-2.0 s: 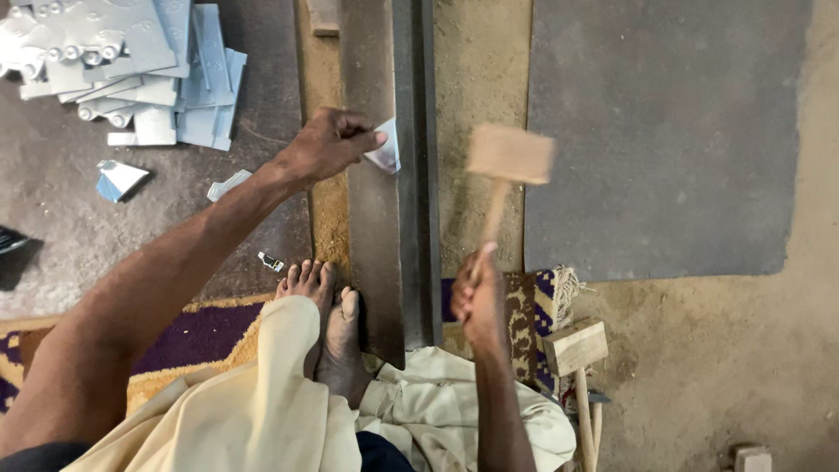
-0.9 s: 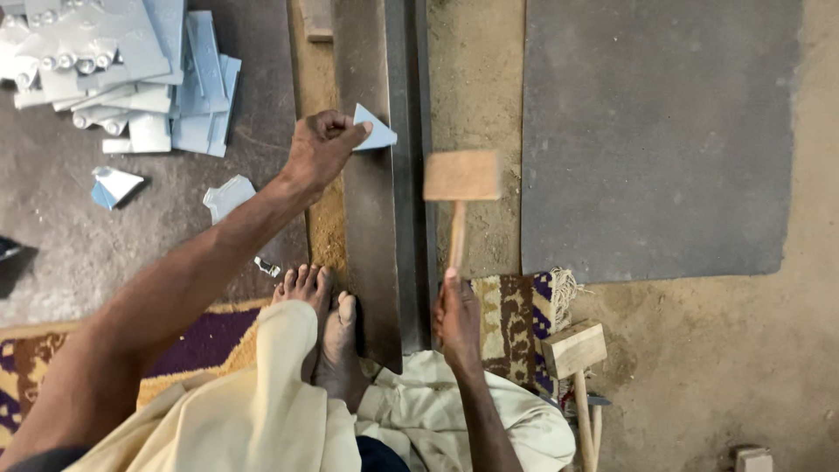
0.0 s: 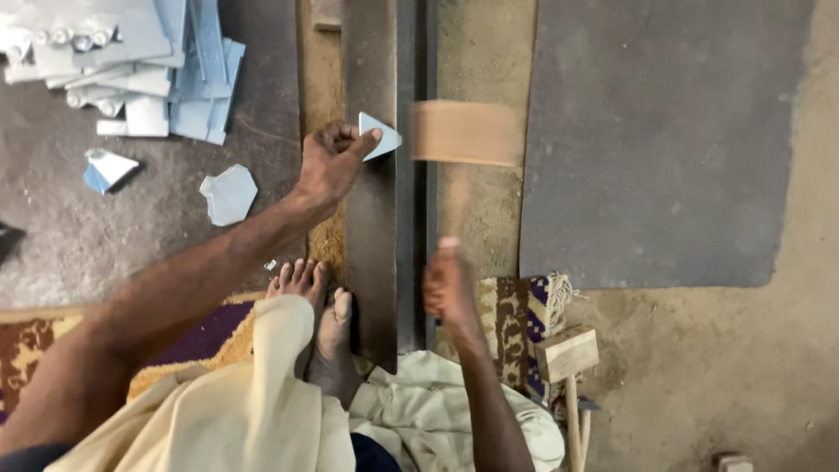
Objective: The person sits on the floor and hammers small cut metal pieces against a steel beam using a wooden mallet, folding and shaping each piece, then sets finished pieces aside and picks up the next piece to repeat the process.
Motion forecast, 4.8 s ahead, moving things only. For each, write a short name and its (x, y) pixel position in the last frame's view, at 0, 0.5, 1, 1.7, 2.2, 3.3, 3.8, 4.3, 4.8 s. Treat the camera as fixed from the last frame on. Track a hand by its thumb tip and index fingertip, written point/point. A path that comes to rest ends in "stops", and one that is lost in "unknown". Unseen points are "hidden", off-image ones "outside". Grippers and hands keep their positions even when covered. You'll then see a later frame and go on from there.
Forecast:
wooden mallet: (461, 157) (483, 200) (483, 234) (489, 234) (487, 234) (473, 237) stops
small folded metal piece: (378, 138) (375, 172) (106, 163) (67, 160) stops
small cut sheet metal piece: hidden hidden hidden hidden (230, 188) (276, 200) (298, 233) (309, 229) (322, 222)
small cut sheet metal piece: hidden hidden hidden hidden (231, 188) (276, 199) (297, 233) (287, 233) (269, 188)
left hand: (378, 132)/(365, 144) (361, 165)/(356, 172) (132, 181)/(110, 173) (243, 204)/(183, 156) (246, 205)/(199, 162) (278, 220)/(264, 213) (287, 232)/(295, 229) (278, 228)/(274, 214) (263, 178)/(238, 149)
right hand: (458, 241)/(437, 270) (463, 270)/(445, 286) (451, 296)/(454, 316) (455, 299)/(454, 313) (453, 298)/(453, 315) (275, 253)/(311, 180) (280, 274)/(300, 203) (287, 268)/(307, 208) (301, 250)/(339, 208)

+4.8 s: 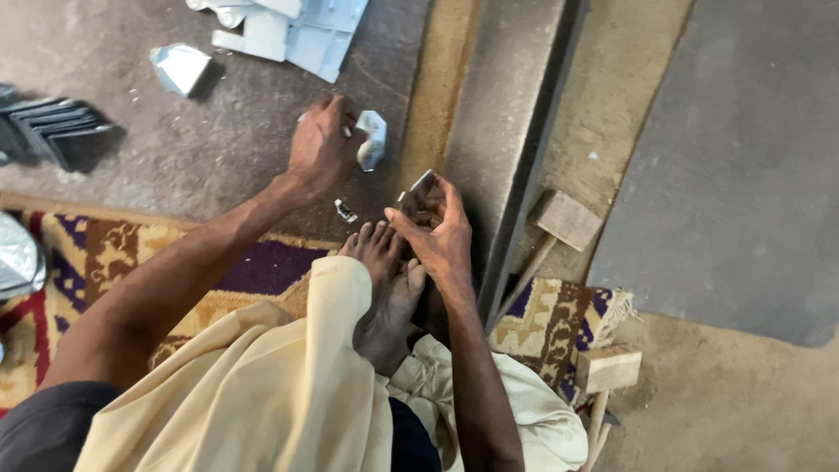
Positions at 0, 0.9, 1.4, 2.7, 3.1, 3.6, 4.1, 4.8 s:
wooden mallet: (557, 235) (557, 235) (558, 232) outside (742, 138) outside (799, 201) (569, 126)
small cut sheet metal piece: (414, 187) (456, 192) (488, 88) (497, 95) stops
small cut sheet metal piece: (368, 140) (391, 126) stops
left hand: (366, 128)/(350, 93) (444, 190)/(446, 188) (495, 71)/(483, 53) (499, 87)/(492, 89) (501, 85)/(485, 95) (497, 86)/(489, 89) (501, 87)/(494, 95) (506, 89)/(496, 99)
right hand: (390, 212)/(431, 175) (419, 220)/(482, 168) (517, 265)/(536, 262) (637, 276)/(601, 268) (642, 280)/(588, 282) (660, 287)/(606, 287) (640, 258)/(583, 248) (537, 215)/(510, 247)

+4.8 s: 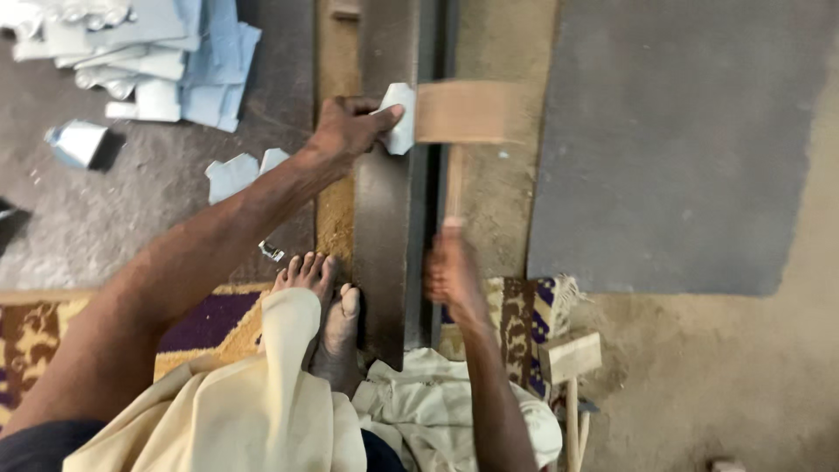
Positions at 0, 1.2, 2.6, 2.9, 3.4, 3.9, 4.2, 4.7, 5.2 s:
wooden mallet: (463, 136) (554, 175) (502, 226) (484, 194) (472, 170) (472, 176) (538, 156) (622, 163) (644, 187)
left hand: (399, 113)/(395, 124) (397, 115)/(391, 126) (395, 126)/(391, 123) (401, 117)/(392, 116) (398, 112)/(395, 122) (387, 98)/(396, 117) stops
right hand: (453, 223)/(437, 258) (532, 256)/(497, 268) (476, 291)/(460, 315) (460, 274)/(445, 300) (455, 256)/(440, 286) (441, 265)/(433, 285) (490, 277)/(464, 286) (529, 273)/(495, 281) (527, 256)/(485, 263)

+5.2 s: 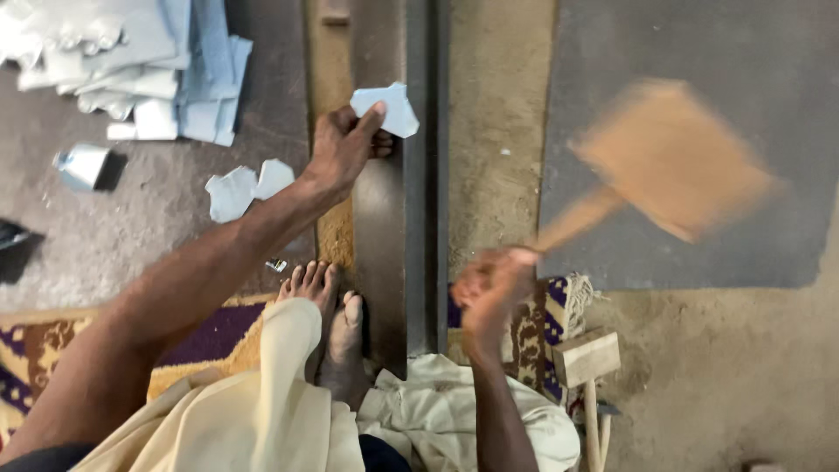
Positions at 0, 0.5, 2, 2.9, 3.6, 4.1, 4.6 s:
wooden mallet: (649, 181) (521, 138) (447, 203) (690, 180) (495, 137) (589, 166) (545, 139)
small cut sheet metal piece: (385, 109) (383, 107) (386, 113) (394, 134) stops
left hand: (378, 108)/(386, 123) (380, 108)/(387, 114) (383, 128)/(387, 121) (376, 129)/(374, 145) (373, 130)/(364, 151) (378, 130)/(377, 149) (380, 126)/(376, 144)
right hand: (529, 258)/(487, 266) (502, 233)/(466, 248) (441, 282)/(430, 301) (510, 261)/(487, 258) (484, 239)/(469, 258) (503, 246)/(472, 258) (474, 244)/(466, 261)

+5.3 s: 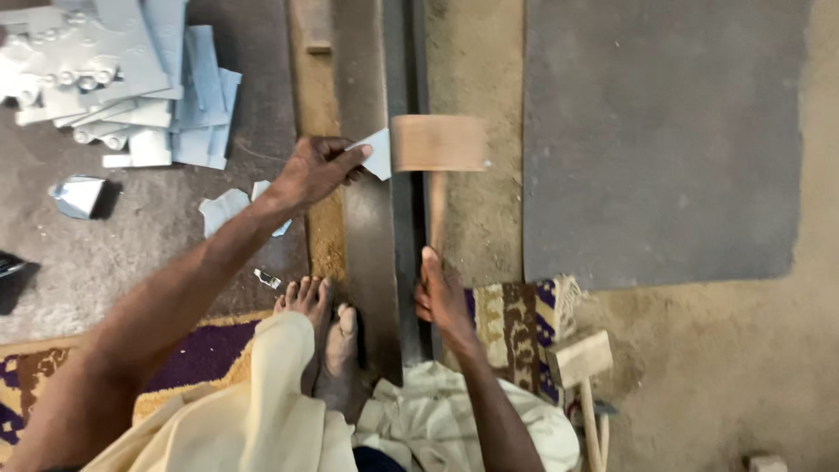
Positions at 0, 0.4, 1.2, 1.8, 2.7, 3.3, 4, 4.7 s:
wooden mallet: (439, 164) (452, 195) (565, 148) (457, 181) (480, 241) stops
small cut sheet metal piece: (375, 153) (381, 155) (371, 147) (371, 154) (58, 201) (7, 190) (54, 210) (81, 206)
left hand: (367, 152)/(360, 171) (370, 156)/(367, 160) (371, 152)/(363, 165) (368, 157)/(368, 169) (108, 197)/(58, 187) (36, 167)/outside (58, 195)/(53, 193) (137, 198)/(70, 156)
right hand: (448, 256)/(438, 275) (434, 281)/(433, 287) (504, 253)/(471, 276) (453, 260)/(442, 285) (454, 307)/(458, 324) stops

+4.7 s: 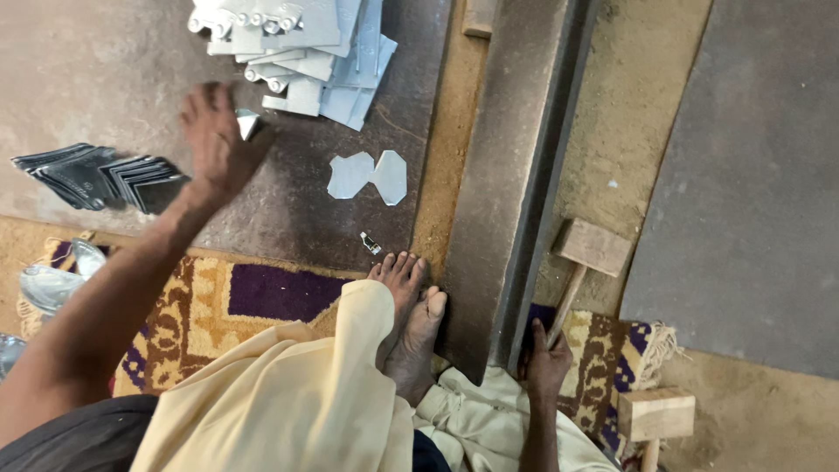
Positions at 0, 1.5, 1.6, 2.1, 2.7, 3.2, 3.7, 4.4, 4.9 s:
wooden mallet: (586, 264) (603, 268) (603, 268) (603, 268) (603, 268) (579, 259) (604, 252) (605, 191) (589, 168)
small cut sheet metal piece: (389, 177) (508, 260) (514, 260) (505, 259) (484, 135) (505, 134) (505, 148) (504, 140) (505, 141)
left hand: (279, 136)/(238, 85) (493, 258)/(500, 227) (477, 274)/(503, 233) (473, 258)/(485, 242) (480, 139)/(473, 154) (507, 129)/(500, 125) (496, 158)/(489, 165) (508, 131)/(503, 142) (505, 130)/(500, 139)
right hand: (537, 323)/(536, 337) (472, 285)/(549, 233) (478, 283)/(549, 233) (471, 283)/(541, 235) (531, 283)/(586, 260) (533, 322)/(547, 323) (560, 306)/(543, 326) (558, 282)/(534, 290) (549, 257)/(527, 272)

